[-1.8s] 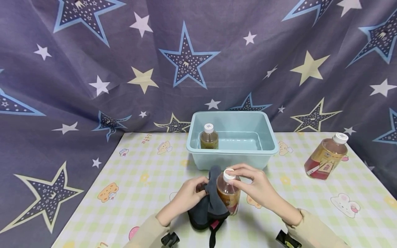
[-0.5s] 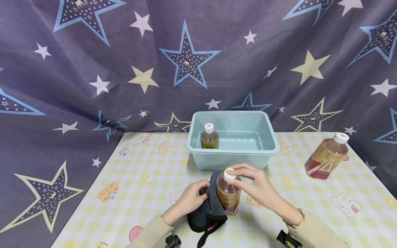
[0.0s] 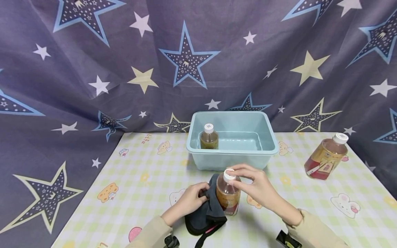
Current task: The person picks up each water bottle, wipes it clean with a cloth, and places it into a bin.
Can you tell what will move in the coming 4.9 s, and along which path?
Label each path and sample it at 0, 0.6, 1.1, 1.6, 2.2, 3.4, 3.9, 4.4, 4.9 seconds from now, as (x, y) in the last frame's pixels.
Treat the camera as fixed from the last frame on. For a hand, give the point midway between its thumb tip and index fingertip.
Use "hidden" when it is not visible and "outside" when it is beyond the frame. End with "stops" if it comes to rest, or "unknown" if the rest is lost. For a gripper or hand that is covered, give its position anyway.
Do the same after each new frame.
dark gray cloth: (207, 211) (199, 213) (196, 215) stops
tea bottle with white cap and red-yellow label: (229, 194) (229, 191) (232, 175) (234, 151) (237, 121) (233, 133) (233, 139) stops
left hand: (203, 194) (195, 194) (193, 197) stops
right hand: (224, 178) (225, 172) (228, 152) (231, 122) (234, 92) (227, 113) (226, 122) (226, 127) (225, 129)

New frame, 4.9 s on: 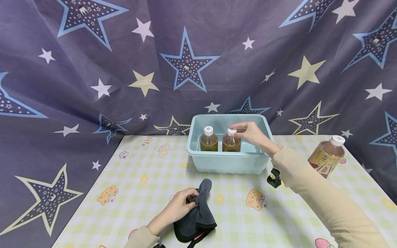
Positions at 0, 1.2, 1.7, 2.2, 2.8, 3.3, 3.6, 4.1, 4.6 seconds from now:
right hand: (224, 131) (232, 129) (251, 129) (273, 129) (300, 132) (318, 132) (324, 135) (327, 137) (327, 139)

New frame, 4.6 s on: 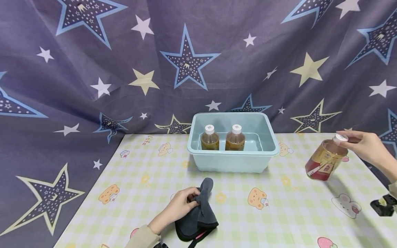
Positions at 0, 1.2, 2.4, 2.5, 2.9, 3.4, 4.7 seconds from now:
dark gray cloth: (198, 216) (199, 216) (198, 216) (198, 216) (198, 216) (198, 216) (210, 203)
tea bottle with white cap and red-yellow label: (326, 158) (298, 167) (254, 189) (251, 189) (243, 190) (235, 191) (234, 192)
left hand: (196, 199) (195, 198) (195, 198) (195, 198) (195, 198) (195, 198) (205, 185)
right hand: (329, 137) (304, 146) (252, 168) (250, 170) (240, 171) (230, 172) (227, 176)

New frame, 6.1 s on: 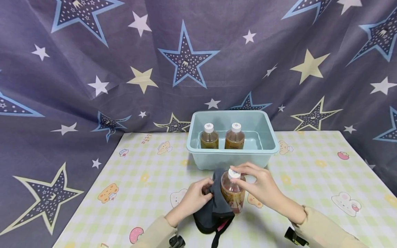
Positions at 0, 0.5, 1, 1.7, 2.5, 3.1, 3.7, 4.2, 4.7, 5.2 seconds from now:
dark gray cloth: (213, 208) (212, 212) (214, 209) (214, 202) (214, 210) (213, 213) (214, 206) (213, 200) (213, 204) (213, 208)
left hand: (208, 190) (208, 193) (208, 190) (210, 183) (208, 192) (208, 195) (209, 188) (208, 181) (208, 186) (208, 190)

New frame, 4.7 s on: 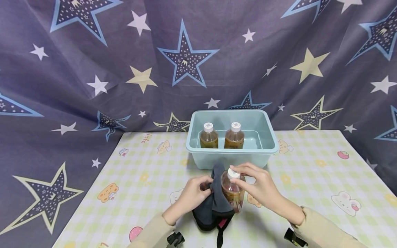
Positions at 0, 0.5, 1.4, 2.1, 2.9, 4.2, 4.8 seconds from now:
dark gray cloth: (213, 203) (212, 208) (208, 211) (205, 210) (205, 211) (211, 203) (213, 202)
left hand: (208, 185) (208, 189) (204, 192) (201, 192) (202, 192) (207, 183) (209, 183)

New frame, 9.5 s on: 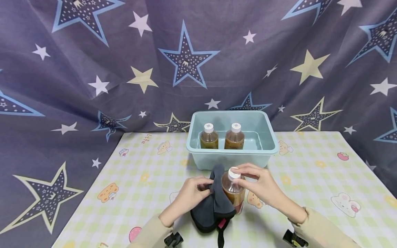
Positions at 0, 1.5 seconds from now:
dark gray cloth: (213, 205) (212, 213)

